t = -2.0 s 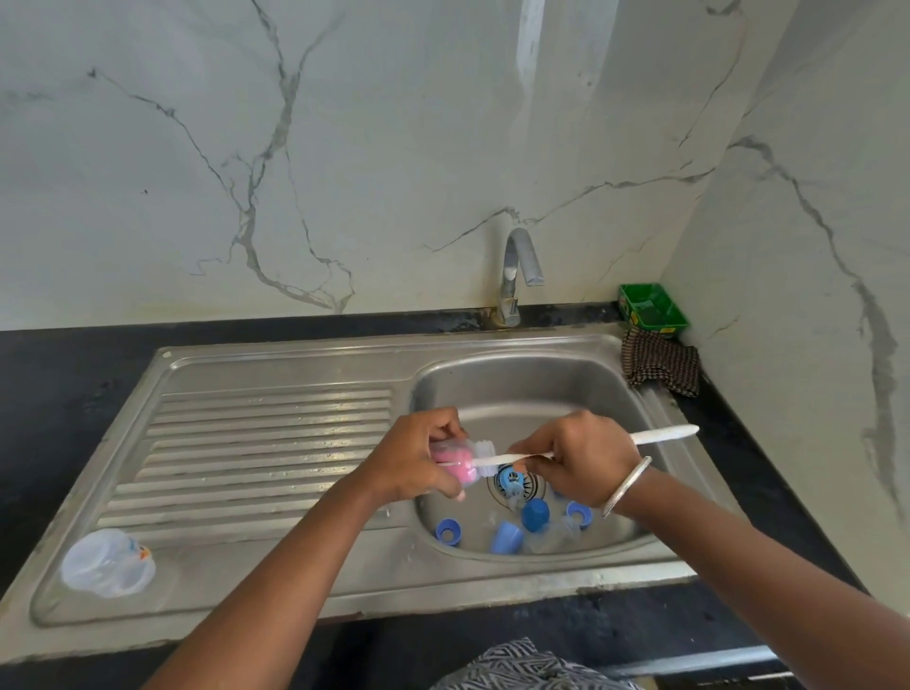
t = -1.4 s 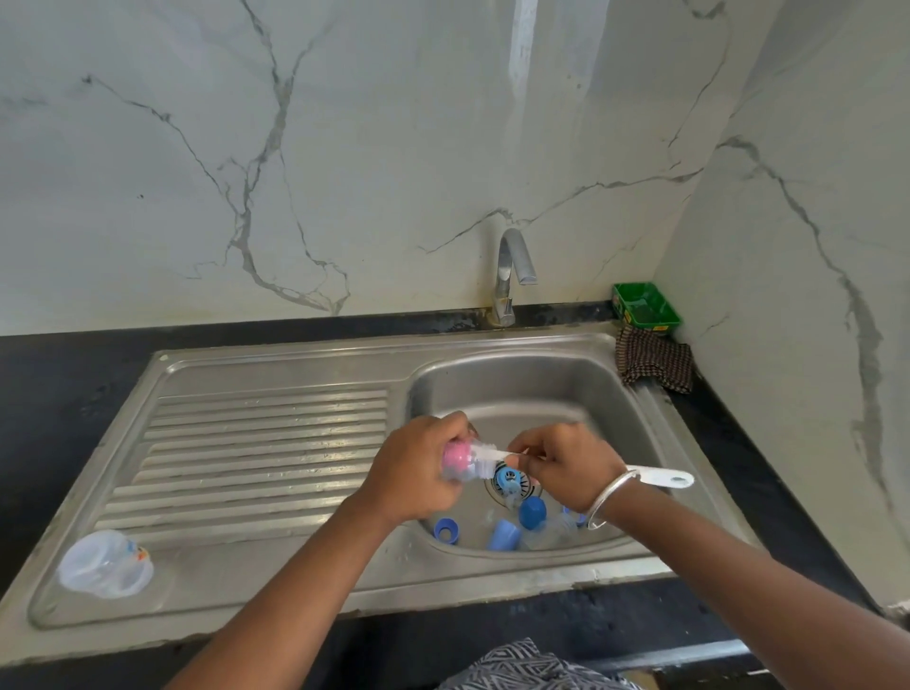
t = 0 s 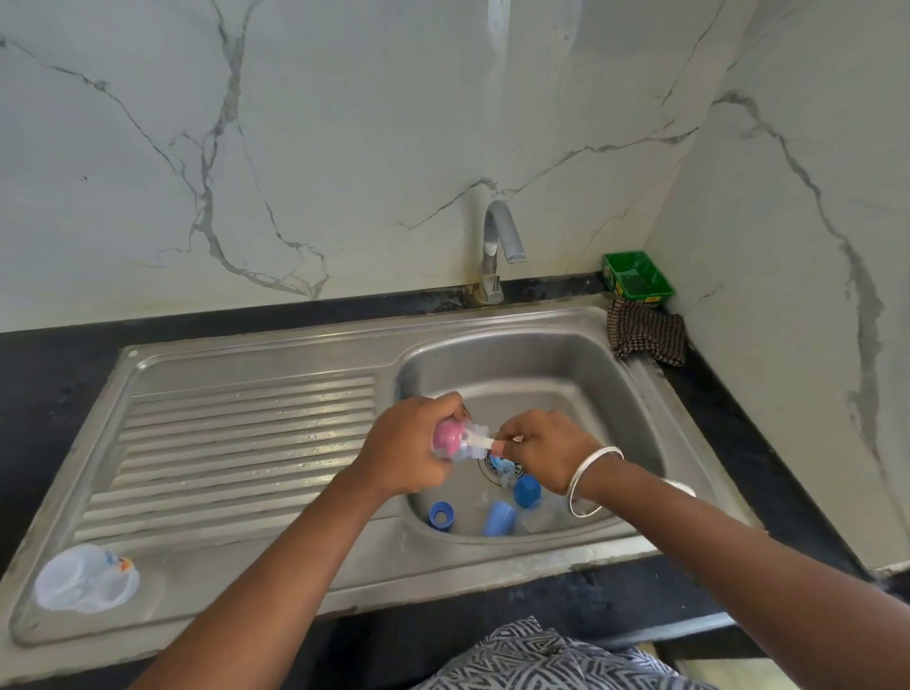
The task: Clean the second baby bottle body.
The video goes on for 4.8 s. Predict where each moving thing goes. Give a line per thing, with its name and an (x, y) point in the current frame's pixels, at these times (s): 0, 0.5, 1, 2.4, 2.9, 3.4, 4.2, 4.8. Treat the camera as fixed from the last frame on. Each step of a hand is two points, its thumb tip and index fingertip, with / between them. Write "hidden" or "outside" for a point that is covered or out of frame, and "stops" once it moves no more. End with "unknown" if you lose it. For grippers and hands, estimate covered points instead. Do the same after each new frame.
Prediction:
bottle brush with pink sponge head and white handle: (451, 438) (487, 418) (581, 369) (667, 329) stops
clear baby bottle body: (455, 438) (444, 418) (482, 412) (516, 361) (508, 344) (508, 342) (509, 352) (511, 355)
left hand: (454, 463)/(461, 429) (449, 457)/(454, 413) (498, 444)/(480, 408) (539, 365)/(517, 344) (531, 350)/(510, 329) (531, 349)/(512, 329) (531, 369)/(519, 342) (513, 339)/(511, 341)
right hand: (493, 439)/(494, 449) (560, 419)/(542, 409) (650, 401)/(638, 391) (555, 325)/(551, 320) (505, 279)/(499, 278) (507, 278)/(501, 281) (502, 350)/(498, 347) (513, 339)/(502, 362)

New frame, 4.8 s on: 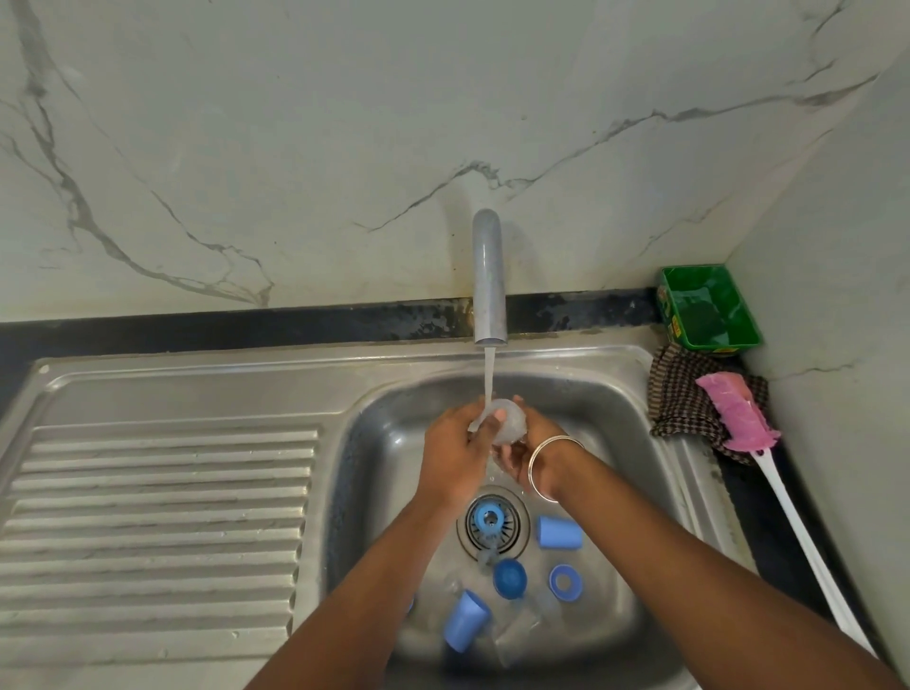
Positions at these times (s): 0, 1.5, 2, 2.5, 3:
clear baby bottle body: (499, 424) (490, 440) (481, 439) (479, 455) (470, 479)
left hand: (500, 410)/(500, 404) (442, 458)/(456, 432) (494, 475)/(487, 426) (495, 424)/(478, 450) (470, 449)/(464, 472)
right hand: (508, 394)/(487, 426) (472, 457)/(482, 419) (466, 440)/(476, 424) (464, 324)/(480, 337) (505, 412)/(499, 395)

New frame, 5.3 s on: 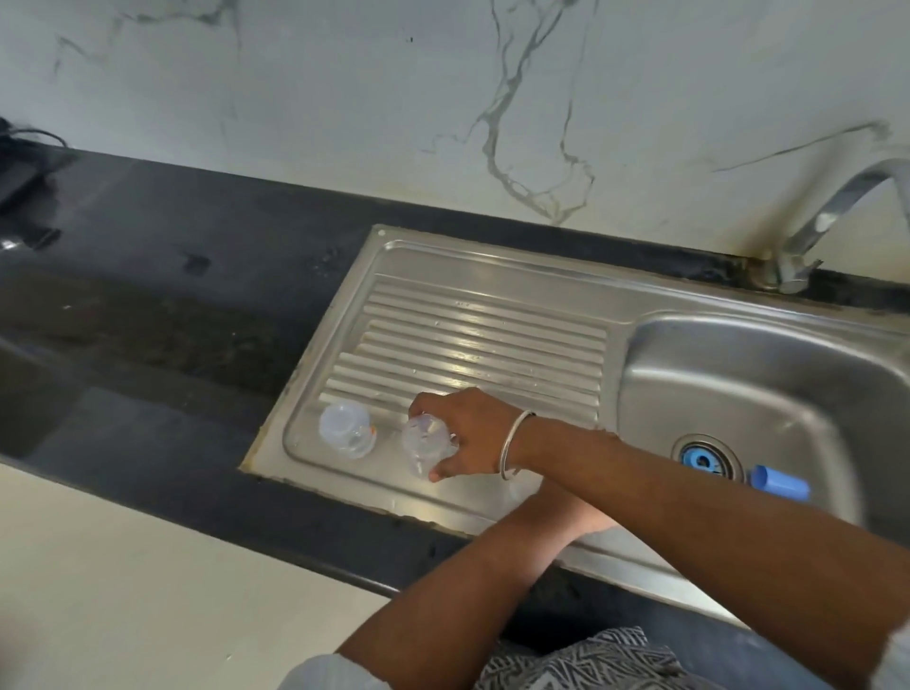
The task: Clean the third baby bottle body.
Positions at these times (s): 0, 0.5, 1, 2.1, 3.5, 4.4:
clear baby bottle body: (428, 442) (416, 451) (412, 455) (412, 455) hidden hidden
clear baby bottle body: hidden hidden hidden (749, 550) (829, 339) (819, 338)
right hand: (428, 478)/(414, 421) (422, 496)/(394, 405) (662, 392)/(661, 382) (782, 558)/(751, 520) (821, 267)/(808, 264) (841, 288)/(831, 276)

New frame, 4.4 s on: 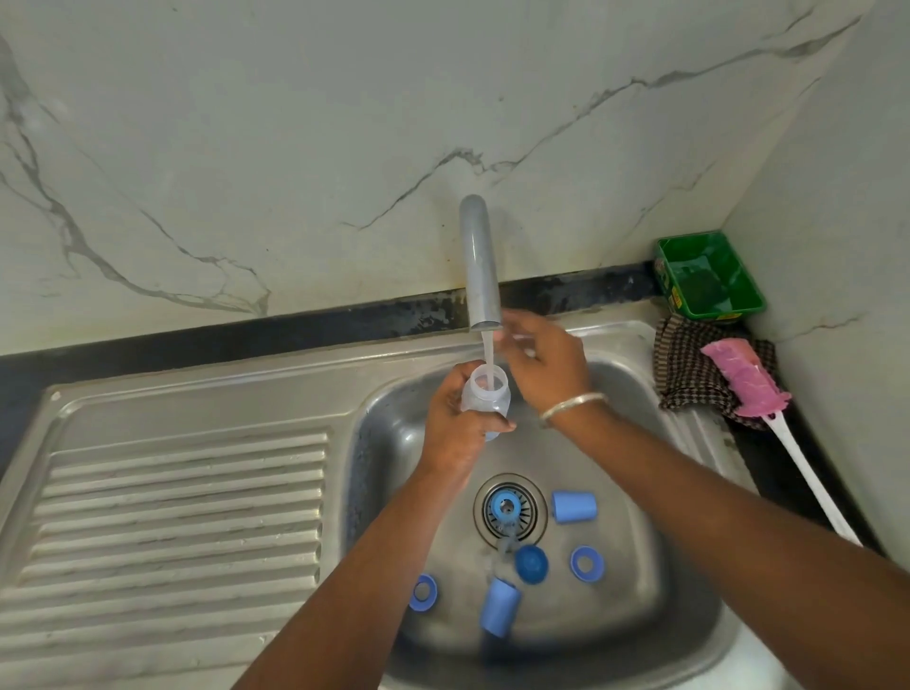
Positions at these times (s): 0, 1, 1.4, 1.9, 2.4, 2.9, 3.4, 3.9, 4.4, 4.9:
clear baby bottle body: (486, 400) (484, 414) (496, 397) (488, 431) (495, 417) (488, 422) (482, 428) (491, 435) (503, 519) (550, 521)
left hand: (517, 426)/(499, 378) (505, 407)/(498, 392) (484, 385)/(492, 375) (503, 475)/(484, 425) (449, 443)/(457, 428) (451, 442)/(461, 431) (497, 464)/(488, 416) (515, 418)/(502, 421) (490, 463)/(507, 495) (504, 531)/(512, 563)
right hand: (496, 333)/(494, 317) (490, 389)/(480, 414) (501, 373)/(485, 400) (478, 458)/(481, 411) (483, 437)/(497, 393) (476, 438)/(490, 395) (511, 347)/(508, 334) (484, 303)/(487, 302) (495, 485)/(500, 491) (538, 538)/(552, 507)

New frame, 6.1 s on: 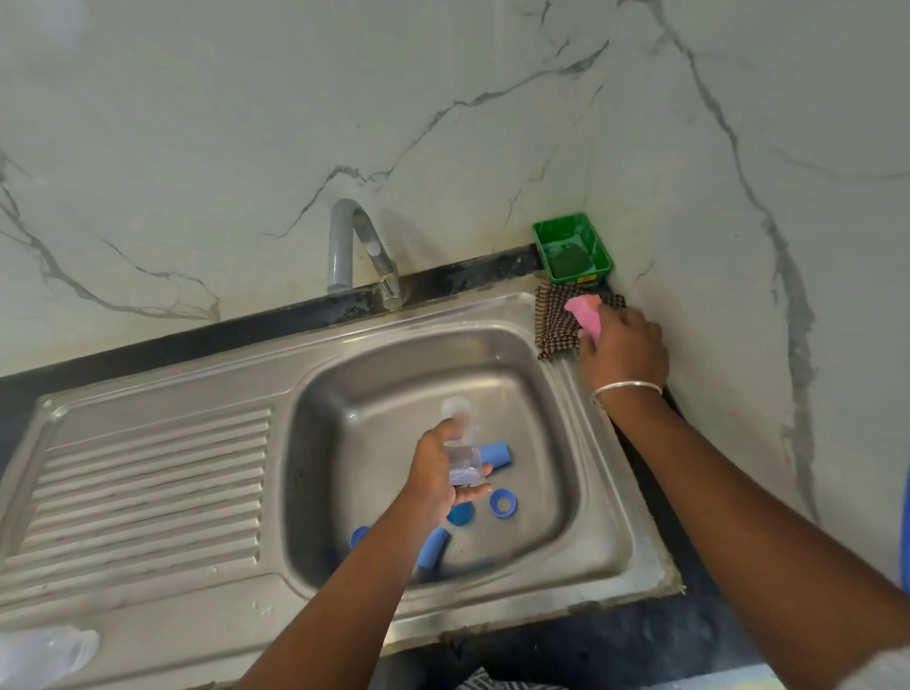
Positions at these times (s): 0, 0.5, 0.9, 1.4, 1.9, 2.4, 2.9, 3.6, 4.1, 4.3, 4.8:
bottle brush with pink sponge head and white handle: (589, 316) (571, 319) (416, 412) (351, 484) (340, 444) (368, 461) (337, 500) (345, 495) (357, 442) (341, 473) (368, 448)
clear baby bottle body: (461, 445) (433, 449) (403, 459) (343, 474) (340, 484) (344, 479) (332, 467) (327, 461) (347, 490) (321, 476) (353, 483)
left hand: (471, 422)/(471, 435) (435, 424)/(443, 440) (385, 431)/(415, 445) (319, 448)/(357, 459) (321, 451)/(349, 465) (328, 454)/(364, 464) (302, 455)/(344, 457) (305, 447)/(339, 450) (328, 454)/(365, 463) (316, 447)/(345, 457) (330, 467)/(367, 470)
right hand: (590, 337)/(605, 318) (573, 362)/(577, 311) (421, 435)/(405, 389) (352, 517)/(326, 471) (332, 468)/(309, 437) (350, 478)/(337, 452) (342, 528)/(297, 502) (336, 523)/(312, 491) (342, 466)/(330, 439) (332, 502)/(308, 469) (353, 474)/(337, 446)

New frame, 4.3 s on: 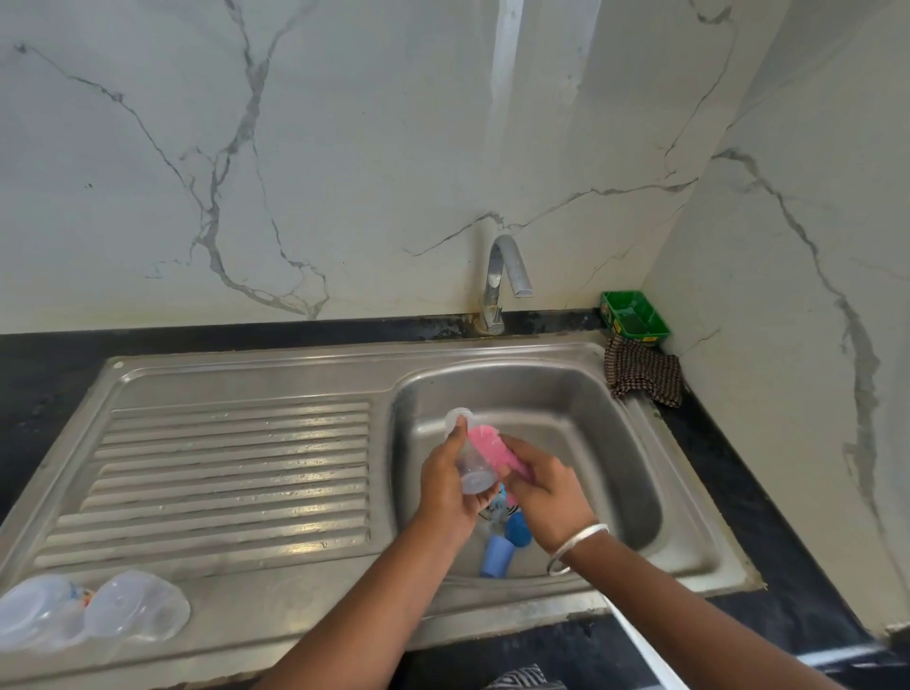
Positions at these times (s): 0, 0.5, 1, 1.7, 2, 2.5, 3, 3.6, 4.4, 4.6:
bottle brush with pink sponge head and white handle: (496, 450) (513, 434) (505, 472) (502, 482) (513, 456) (505, 460) (491, 469) (487, 427) (504, 427) (520, 436)
clear baby bottle body: (471, 452) (494, 465) (473, 456) (457, 457) (456, 467) (478, 473) (472, 478) (483, 483) (478, 471) (480, 462)
left hand: (475, 424)/(491, 439) (478, 446)/(503, 456) (462, 423)/(489, 445) (428, 422)/(463, 437) (425, 441)/(460, 454) (456, 453)/(487, 469) (453, 440)/(483, 460) (518, 475)/(486, 449) (493, 461)/(501, 447) (515, 452)/(514, 445)
right hand: (507, 467)/(488, 435) (518, 447)/(502, 423) (521, 497)/(504, 459) (507, 484)/(493, 488) (512, 466)/(499, 454) (520, 476)/(502, 437) (501, 483)/(481, 448) (507, 443)/(478, 405) (524, 451)/(495, 413) (535, 460)/(511, 418)

